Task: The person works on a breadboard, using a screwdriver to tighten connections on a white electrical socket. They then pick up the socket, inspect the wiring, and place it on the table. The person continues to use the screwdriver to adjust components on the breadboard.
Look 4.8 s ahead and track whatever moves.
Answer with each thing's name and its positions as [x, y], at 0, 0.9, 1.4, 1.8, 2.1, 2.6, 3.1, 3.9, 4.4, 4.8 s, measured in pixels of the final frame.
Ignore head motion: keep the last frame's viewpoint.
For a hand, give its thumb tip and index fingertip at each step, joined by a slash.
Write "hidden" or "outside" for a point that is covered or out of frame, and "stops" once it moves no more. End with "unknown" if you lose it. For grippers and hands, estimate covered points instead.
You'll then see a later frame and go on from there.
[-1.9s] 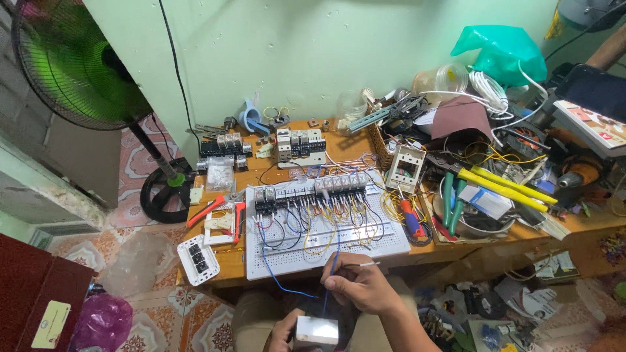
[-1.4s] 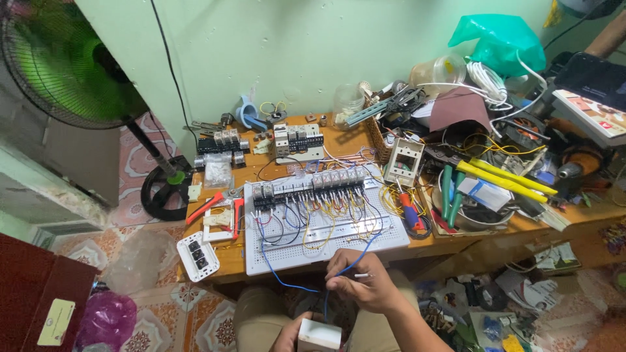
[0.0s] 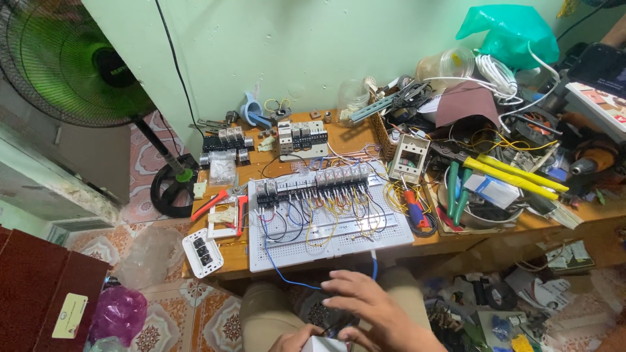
white electrical socket box: [324, 346] [325, 337] [367, 283] [402, 144] [362, 130] [353, 134] [350, 138] stops
orange and blue screwdriver: [414, 207] [414, 207] [414, 207] [414, 207] [414, 207] hidden hidden [409, 200] [406, 230] [382, 280]
short blue wire: [374, 270] [388, 317] hidden hidden hidden hidden hidden hidden hidden hidden
left hand: [313, 346]/[320, 333] [319, 339]/[323, 319] [314, 340]/[306, 305] [298, 328]/[291, 314] [295, 322]/[292, 314] [294, 320]/[295, 315] [293, 319]/[294, 315] [299, 323]/[301, 319] [295, 316]/[295, 310] [301, 219]/[288, 204]
right hand: [341, 332]/[330, 303] [343, 338]/[326, 314] [384, 289]/[385, 254] [421, 142]/[431, 123] [373, 121]/[385, 119] [362, 127]/[375, 126] [360, 151]/[369, 132] [410, 211]/[417, 200] [410, 244]/[406, 226] [393, 290]/[381, 280]

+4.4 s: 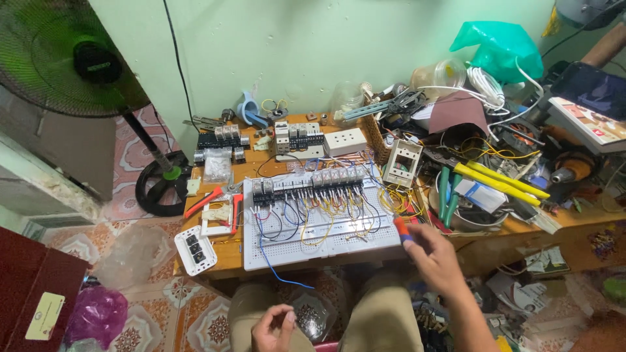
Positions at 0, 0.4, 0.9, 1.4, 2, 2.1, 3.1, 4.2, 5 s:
orange and blue screwdriver: [404, 232] [378, 281] [375, 284] [371, 232] [285, 166] [283, 166] [285, 166] [342, 300] [362, 303]
short black wire: hidden hidden hidden hidden hidden hidden [270, 218] [305, 288] [196, 193]
left hand: [291, 316]/[291, 310] [301, 218]/[288, 204] [288, 220]/[289, 207] [276, 221]/[270, 205] [266, 217]/[265, 204] [266, 217]/[265, 204] [257, 221]/[262, 211] [281, 305]/[281, 305] [201, 223]/[198, 222]
right hand: [408, 245]/[403, 228] [389, 291]/[377, 281] [385, 295]/[375, 285] [381, 239]/[381, 225] [284, 169]/[279, 157] [282, 169]/[278, 158] [283, 174]/[280, 162] [337, 281]/[344, 282] [355, 289]/[354, 280]

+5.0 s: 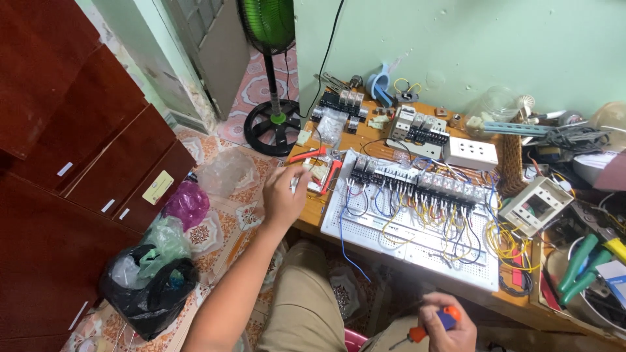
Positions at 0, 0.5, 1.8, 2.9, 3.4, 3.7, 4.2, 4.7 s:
orange and blue screwdriver: [426, 329] [445, 343] [360, 148] hidden hidden [365, 149] stops
long blue wire: [342, 248] [342, 248] [342, 248] [358, 243] [370, 246] [372, 246] [361, 246] [354, 246]
short black wire: [317, 145] [333, 147] stops
left hand: [309, 175]/[307, 173] [328, 179]/[326, 168] [349, 183]/[348, 188] stops
right hand: [424, 311]/[424, 301] [444, 328]/[444, 314] [352, 158]/[356, 145] [357, 158]/[360, 146] [360, 154]/[360, 147] [359, 155]/[360, 145] [364, 152]/[365, 142] [364, 153]/[366, 145]

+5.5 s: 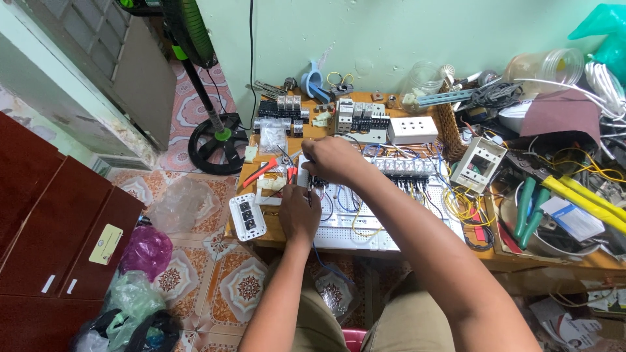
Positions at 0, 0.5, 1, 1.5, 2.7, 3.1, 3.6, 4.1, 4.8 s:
orange and blue screwdriver: hidden hidden [315, 159] [327, 157] hidden hidden hidden [328, 158] [331, 159]
long blue wire: [318, 257] [318, 257] [314, 256] [317, 256] [319, 255] [321, 256] [307, 272] [309, 273] [325, 267]
left hand: [312, 193]/[310, 197] [312, 193]/[311, 197] [309, 193]/[309, 197] [310, 190]/[306, 188] [318, 191]/[309, 183] [317, 191]/[307, 181] [310, 186]/[306, 175] [316, 188]/[308, 174] [323, 196]/[317, 195]
right hand: [306, 165]/[313, 158] [308, 165]/[305, 155] [311, 162]/[307, 152] [323, 162]/[320, 152] [321, 169]/[322, 156] [322, 159]/[329, 151] [320, 159]/[328, 151] [324, 162]/[323, 152] [331, 164]/[327, 155]

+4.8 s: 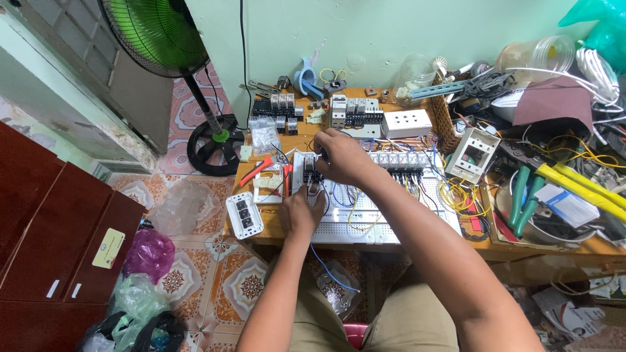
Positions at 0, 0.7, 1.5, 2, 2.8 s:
orange and blue screwdriver: [323, 155] [319, 157] [335, 145] [458, 188] [439, 192]
left hand: [318, 193]/[312, 193] [317, 192]/[314, 197] [317, 195]/[316, 198] [326, 191]/[323, 196] [331, 195]/[327, 196]
right hand: [324, 161]/[319, 152] [318, 165]/[315, 152] [327, 150]/[329, 144] [447, 187]/[456, 189] [359, 194]/[360, 186]

